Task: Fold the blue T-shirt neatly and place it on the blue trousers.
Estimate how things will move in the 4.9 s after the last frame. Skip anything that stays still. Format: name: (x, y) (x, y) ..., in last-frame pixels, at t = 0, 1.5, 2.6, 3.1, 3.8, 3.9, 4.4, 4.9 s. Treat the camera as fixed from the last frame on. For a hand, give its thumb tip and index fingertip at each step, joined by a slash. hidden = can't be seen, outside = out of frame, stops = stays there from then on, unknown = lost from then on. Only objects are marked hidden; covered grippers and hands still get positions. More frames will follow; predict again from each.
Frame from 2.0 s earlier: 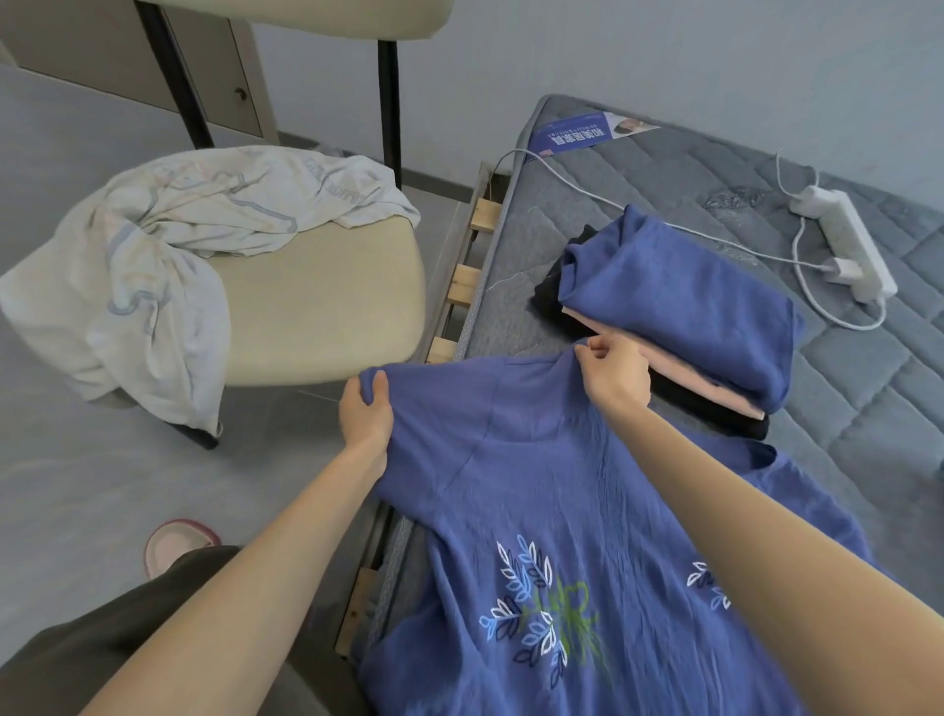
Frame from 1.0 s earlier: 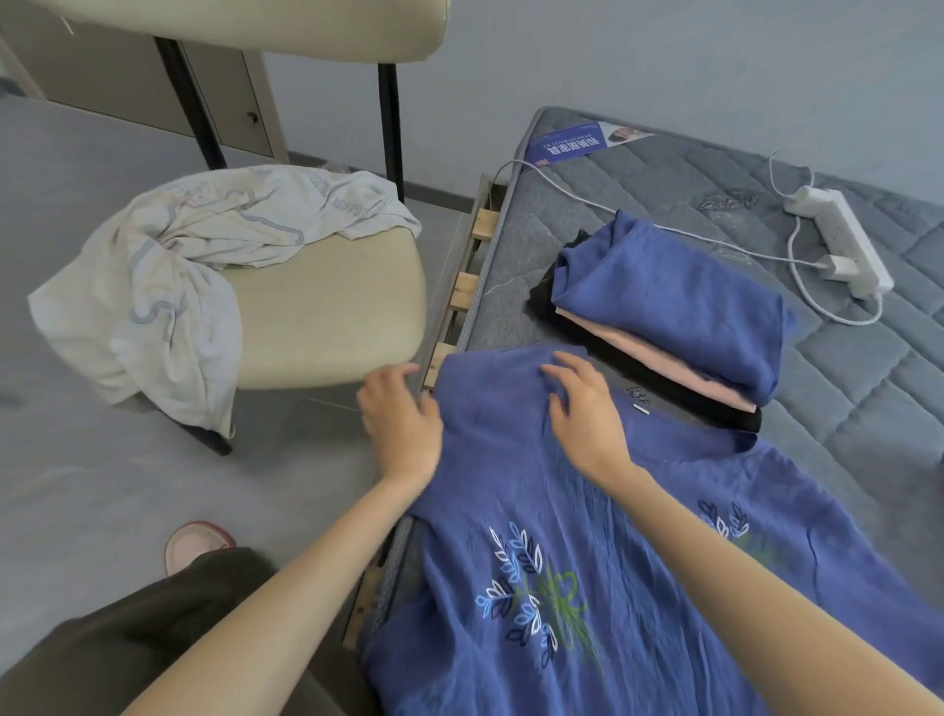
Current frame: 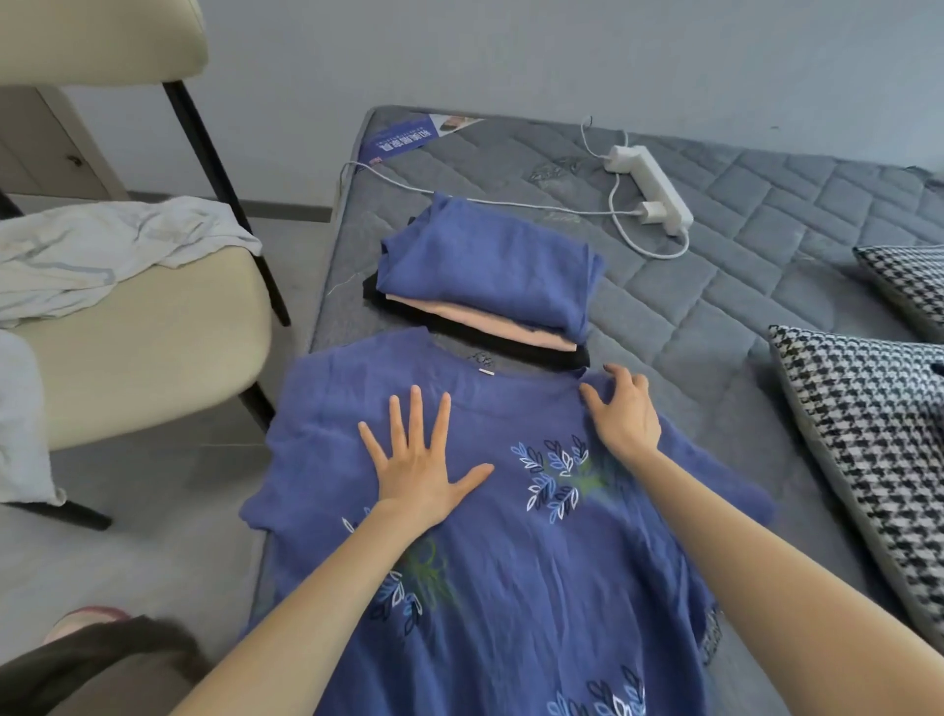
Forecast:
blue T-shirt with embroidered leaves: (501, 613) (487, 625) (478, 639) (488, 651) (477, 670) (471, 664) (471, 672) (475, 680)
left hand: (490, 458)/(438, 390) (563, 541)/(523, 468) (444, 587)/(444, 555) (292, 664)/(228, 710) (279, 672)/(271, 601) (332, 700)/(348, 625) (312, 683)/(298, 695) (306, 708)/(322, 661)
right hand: (586, 384)/(606, 373) (725, 519)/(736, 543) (603, 588)/(614, 583) outside/(416, 711) (514, 663)/(518, 657) (560, 681)/(569, 658) outside outside

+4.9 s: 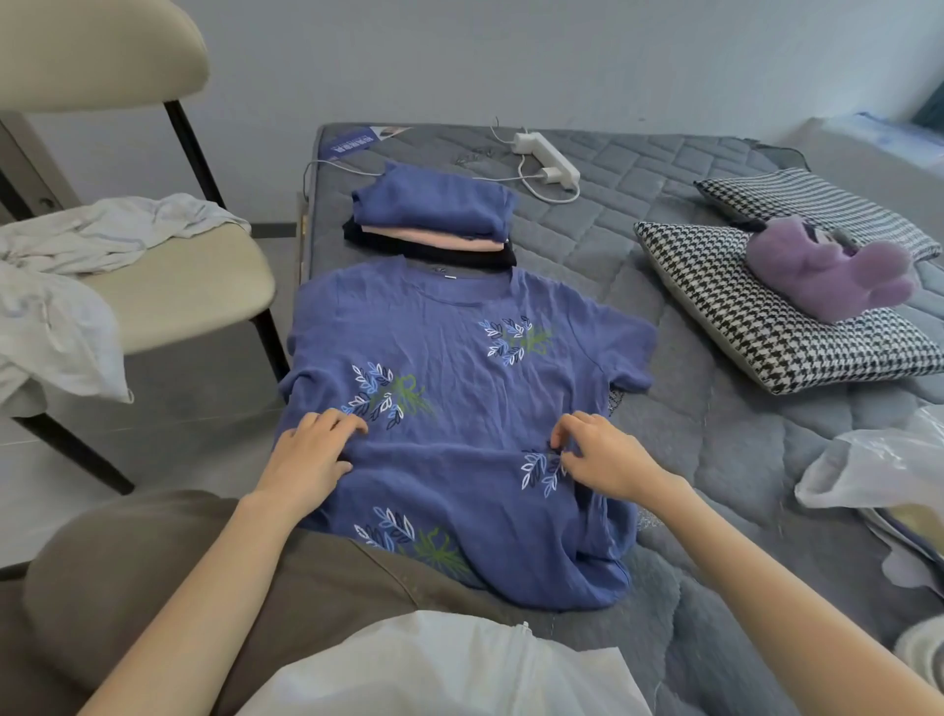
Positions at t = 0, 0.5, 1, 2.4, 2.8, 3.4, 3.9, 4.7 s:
blue T-shirt with embroidered leaves: (465, 428) (460, 432) (457, 428) (472, 428) (473, 435) (463, 416) (448, 404) (460, 410)
left hand: (354, 456)/(360, 429) (335, 446)/(336, 453) (297, 422)/(288, 420) (281, 381)/(289, 397) (282, 372)/(300, 379) (287, 371)/(286, 373) (269, 364)/(260, 356) (324, 375)/(296, 359)
right hand: (568, 452)/(556, 441) (580, 468)/(567, 462) (479, 448)/(473, 429) (379, 390)/(367, 379) (366, 344)/(355, 343) (296, 305)/(280, 292) (294, 280)/(280, 286) (342, 289)/(367, 287)

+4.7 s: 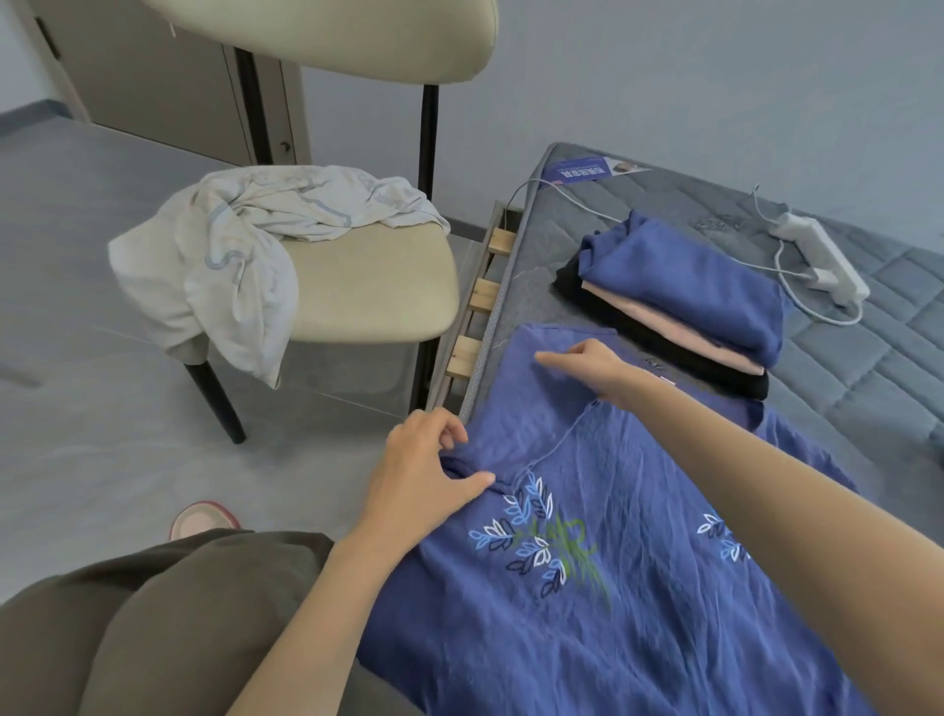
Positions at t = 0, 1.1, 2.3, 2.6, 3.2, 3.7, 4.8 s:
blue T-shirt with embroidered leaves: (649, 605) (636, 597) (594, 617) (580, 611) (625, 630) (657, 652) (611, 629)
left hand: (490, 474)/(467, 443) (431, 443)/(437, 437) (847, 596)/(858, 554) outside/(943, 642) outside (857, 663)/(851, 664) (773, 631)/(756, 622)
right hand: (536, 354)/(569, 363) (518, 317)/(525, 316) (941, 555)/(942, 542) (942, 564)/(939, 571) outside (873, 478)/(910, 499) (868, 486)/(862, 474)

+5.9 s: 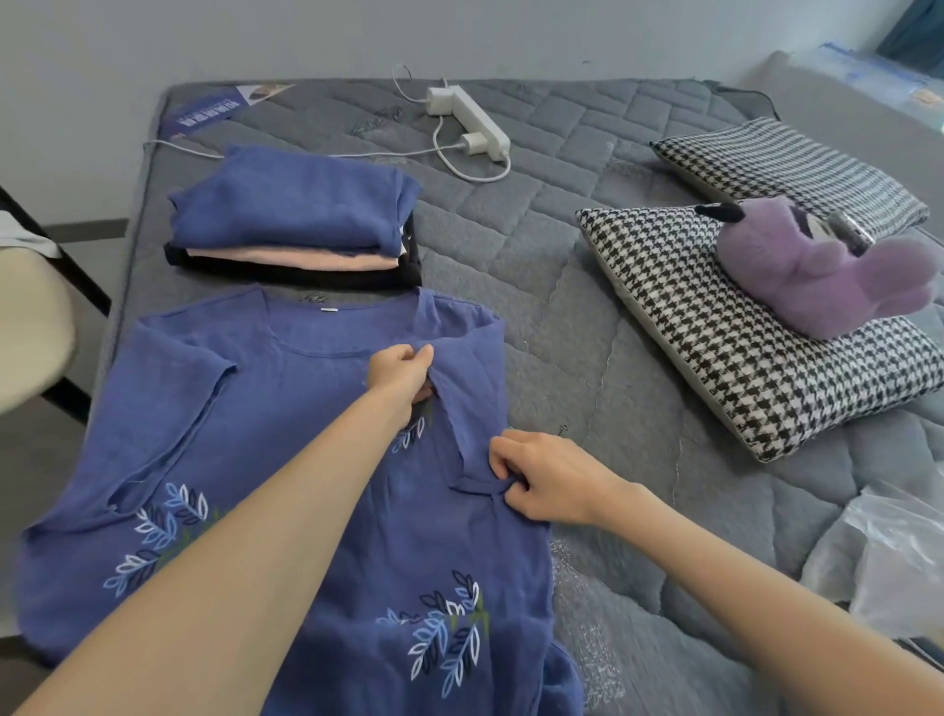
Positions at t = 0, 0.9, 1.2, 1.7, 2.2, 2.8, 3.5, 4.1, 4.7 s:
blue T-shirt with embroidered leaves: (332, 561) (348, 565) (346, 569) (348, 568) (348, 563) (342, 557) (335, 479) (323, 481) (329, 527)
left hand: (428, 347)/(425, 359) (265, 367)/(278, 350) (205, 363)/(219, 336) (209, 339)/(211, 347) (251, 347)/(220, 288) (211, 361)/(186, 346) (173, 215)/(180, 216) (139, 312)/(154, 296) (170, 502)/(173, 466)
right hand: (519, 480)/(509, 472) (419, 438)/(422, 386) (424, 358)/(416, 349) (424, 352)/(424, 342) (422, 370)/(452, 286) (426, 356)/(443, 333) (468, 226)/(463, 228) (471, 308)/(464, 289) (466, 479)/(453, 454)

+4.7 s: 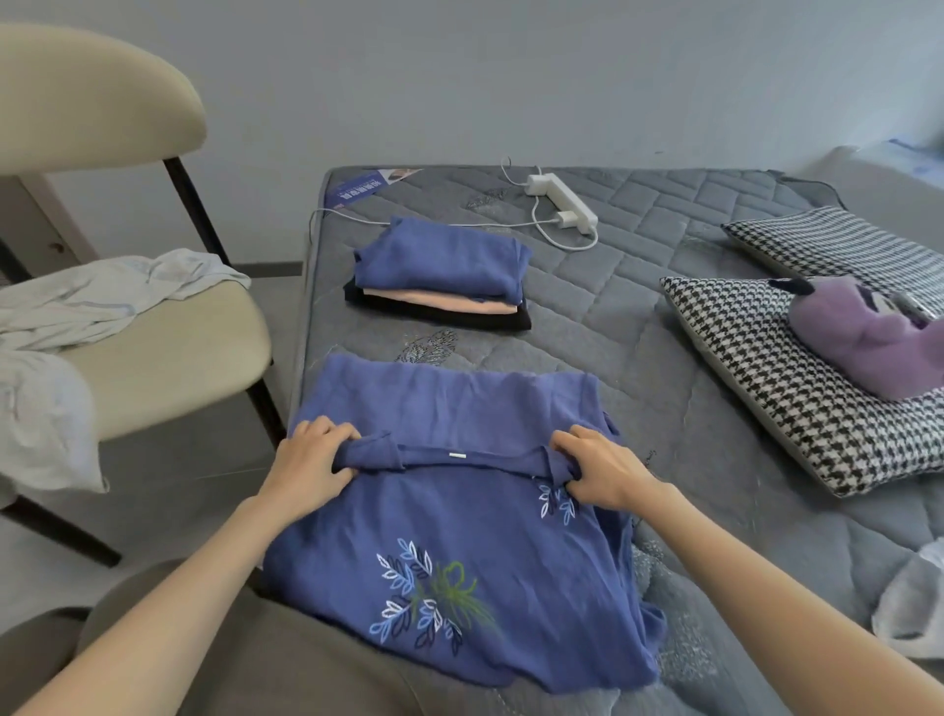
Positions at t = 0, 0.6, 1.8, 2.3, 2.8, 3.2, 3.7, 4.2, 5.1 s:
blue T-shirt with embroidered leaves: (460, 509) (461, 515) (459, 506) (458, 512) (456, 389) (484, 206) (532, 240) (491, 479) (481, 409)
left hand: (355, 469)/(358, 444) (345, 437)/(366, 424) (384, 356)/(370, 331) (394, 374)/(369, 385) (370, 240)/(332, 250) (350, 24)/(289, 47) outside (412, 300)/(347, 281) (373, 277)/(371, 264)
right hand: (575, 482)/(565, 460) (595, 416)/(580, 405) (570, 367)/(575, 358) (526, 385)/(557, 400) (544, 248)/(583, 266) (640, 46)/(691, 92) outside (618, 305)/(686, 304) (630, 300)/(615, 281)

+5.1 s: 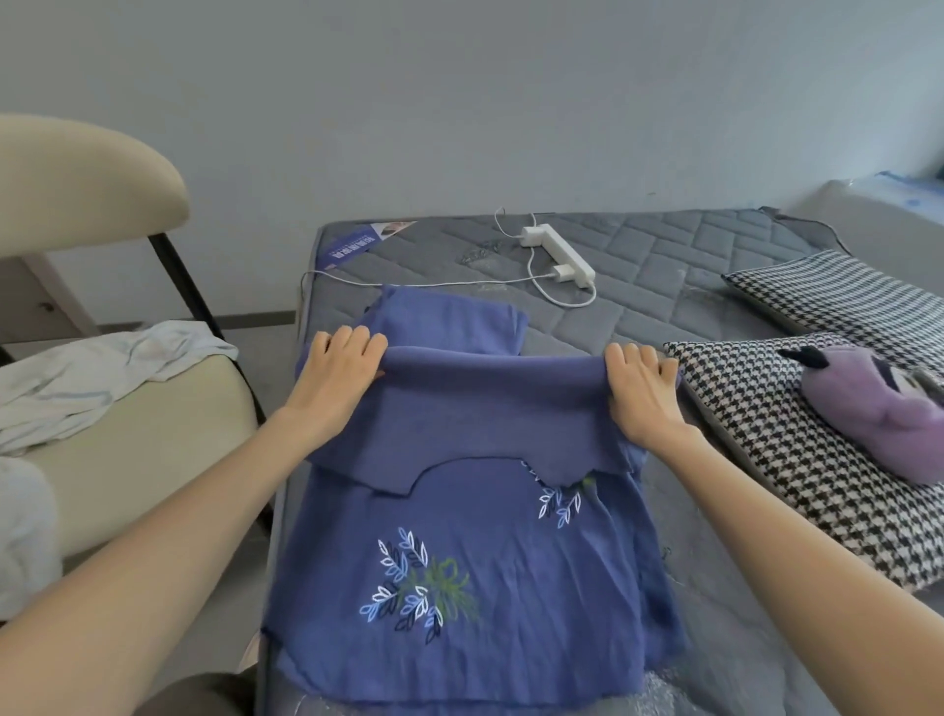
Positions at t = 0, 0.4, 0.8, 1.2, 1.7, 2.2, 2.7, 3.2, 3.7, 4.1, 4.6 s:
blue T-shirt with embroidered leaves: (479, 517) (478, 558) (482, 593) (479, 603) (478, 609) (476, 626) (488, 605) (479, 605) (488, 607) (485, 612) (482, 600)
left hand: (361, 373)/(359, 361) (311, 462)/(347, 426) (304, 570)/(361, 521) (292, 652)/(353, 604) (283, 693)/(332, 652) (323, 607)/(324, 594) (311, 515)/(303, 524) (270, 503)/(277, 526) (297, 568)/(286, 586) (301, 560)/(309, 568) (279, 552)/(269, 538)
right hand: (635, 389)/(619, 368) (644, 452)/(622, 434) (647, 556)/(633, 544) (656, 619)/(641, 618) (658, 661)/(639, 632) (510, 628)/(502, 597) (410, 566)/(409, 517) (402, 545)/(403, 500) (401, 557)/(401, 510) (406, 563)/(409, 516) (414, 568)/(415, 521)

